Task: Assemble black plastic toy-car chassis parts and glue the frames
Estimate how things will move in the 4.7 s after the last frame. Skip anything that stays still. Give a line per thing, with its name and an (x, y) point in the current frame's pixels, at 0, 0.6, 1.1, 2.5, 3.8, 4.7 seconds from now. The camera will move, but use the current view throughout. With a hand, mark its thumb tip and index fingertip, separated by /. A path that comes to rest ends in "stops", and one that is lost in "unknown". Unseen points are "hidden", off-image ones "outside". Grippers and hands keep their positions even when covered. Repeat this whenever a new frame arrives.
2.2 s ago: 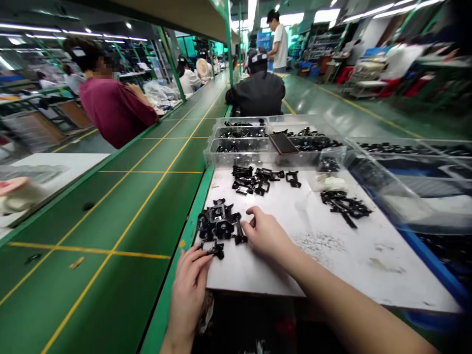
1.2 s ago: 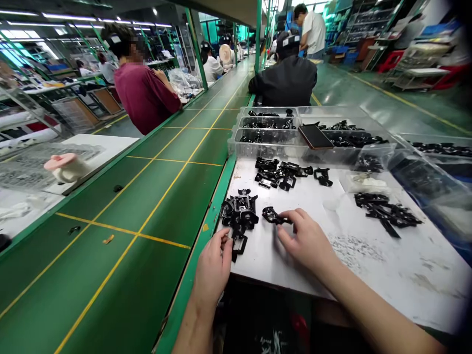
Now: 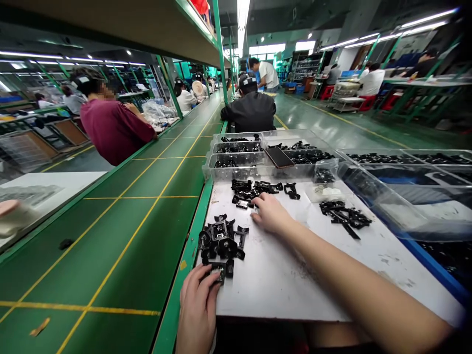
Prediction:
black plastic chassis frame: (244, 202) (262, 224) (297, 255) (305, 221) (295, 214) (301, 222)
narrow black plastic chassis insert: hidden hidden hidden (322, 228) (331, 209) (314, 219)
left hand: (214, 284)/(219, 275) (208, 289)/(213, 282) (298, 252)/(293, 246) (312, 234)/(299, 215) (299, 215)/(285, 216) (311, 229)/(302, 212)
right hand: (251, 211)/(254, 202) (268, 234)/(267, 233) (314, 268)/(309, 253) (307, 226)/(309, 231) (328, 210)/(329, 207) (313, 221)/(312, 219)

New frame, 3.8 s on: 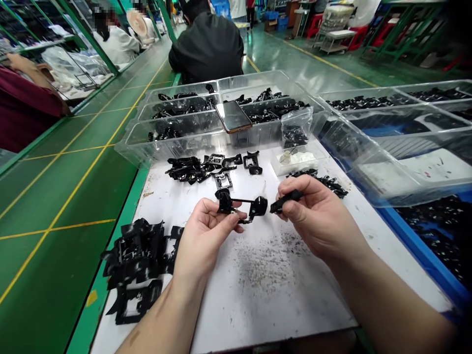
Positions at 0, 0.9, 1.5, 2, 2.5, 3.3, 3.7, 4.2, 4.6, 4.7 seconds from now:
black plastic chassis frame: (240, 207) (246, 222) (249, 220) (248, 222) (256, 246) (251, 224) (234, 216) (239, 217) (243, 221) (243, 221)
narrow black plastic chassis insert: (285, 202) (264, 215) (250, 216) (249, 219) hidden hidden hidden hidden hidden hidden
small white glue bottle: (260, 201) (260, 201) (260, 201) (260, 201) (260, 201) (267, 201) (270, 200) (301, 191) (307, 207) (308, 208)
left hand: (241, 212)/(223, 215) (257, 234)/(246, 207) (242, 220)/(237, 212) (238, 218)/(232, 209) (247, 223)/(257, 214) (259, 241)/(259, 209) (250, 224)/(240, 199) (252, 231)/(243, 199) (257, 237)/(248, 203) (258, 237)/(249, 203)
right hand: (279, 207)/(285, 196) (263, 218)/(260, 217) (256, 224)/(258, 200) (261, 226)/(258, 209) (261, 249)/(256, 246) (261, 214)/(261, 189) (258, 204)/(266, 195) (289, 194)/(295, 177) (294, 200)/(299, 185) (294, 200)/(299, 185)

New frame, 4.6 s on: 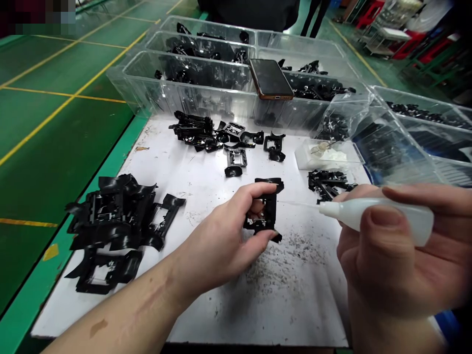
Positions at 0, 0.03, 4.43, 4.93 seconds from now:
black plastic chassis frame: (262, 209) (262, 210) (253, 199) (253, 199)
small white glue bottle: (378, 218) (380, 219) hidden (355, 241)
left hand: (277, 234)/(275, 189) (277, 235)/(276, 190) (262, 219)/(262, 172) (261, 220)/(261, 172)

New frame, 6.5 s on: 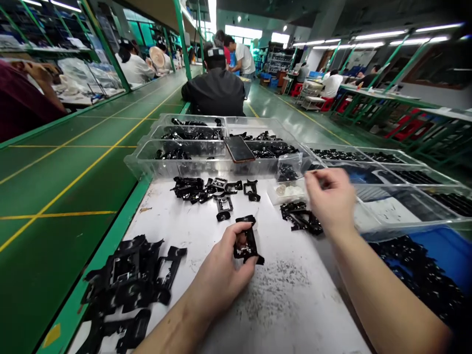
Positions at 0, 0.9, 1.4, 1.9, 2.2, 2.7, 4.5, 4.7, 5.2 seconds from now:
black plastic chassis frame: (246, 241) (252, 243) (248, 238) (248, 239) (245, 241) (247, 243) (184, 263) (181, 261) (169, 268)
thin metal needle tool: (313, 173) (287, 233) (294, 229) (301, 225) (314, 201) (298, 184) hidden hidden hidden
left hand: (251, 257)/(249, 227) (256, 262)/(252, 223) (254, 256)/(247, 218) (254, 257)/(247, 218) (253, 258)/(247, 220) (255, 260)/(249, 225) outside outside/(308, 348) (294, 347)/(307, 325)
right hand: (307, 176)/(309, 179) (291, 233)/(293, 228) unknown

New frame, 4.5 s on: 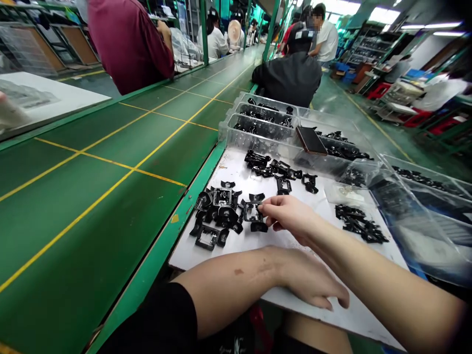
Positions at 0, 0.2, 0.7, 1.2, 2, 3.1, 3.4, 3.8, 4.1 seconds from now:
black plastic chassis frame: (254, 212) (247, 211) (238, 213) stops
left hand: (333, 309)/(341, 315) (331, 307)/(343, 307) (336, 298)/(347, 293) (331, 285)/(342, 286) (334, 286)/(336, 280) (334, 262)/(341, 267) (333, 262)/(341, 268) (333, 264)/(340, 270) (331, 261)/(339, 266)
right hand: (254, 211)/(265, 216) (247, 208)/(254, 213) (340, 207)/(339, 211) (382, 185)/(382, 190) outside (465, 244)/(450, 242) (379, 184)/(373, 188) (361, 185)/(355, 183) (360, 204)/(355, 207)

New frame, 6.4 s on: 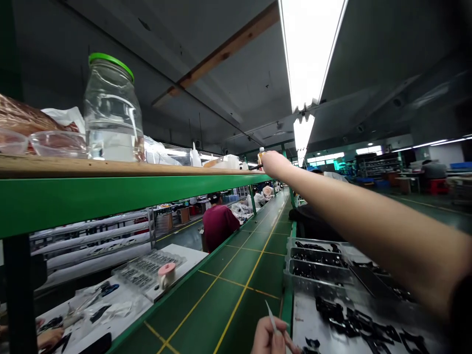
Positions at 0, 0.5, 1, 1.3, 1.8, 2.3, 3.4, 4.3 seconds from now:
black and yellow cutting pliers: (258, 167) outside outside outside outside outside outside hidden
right hand: (255, 168)/(260, 164) outside outside unknown

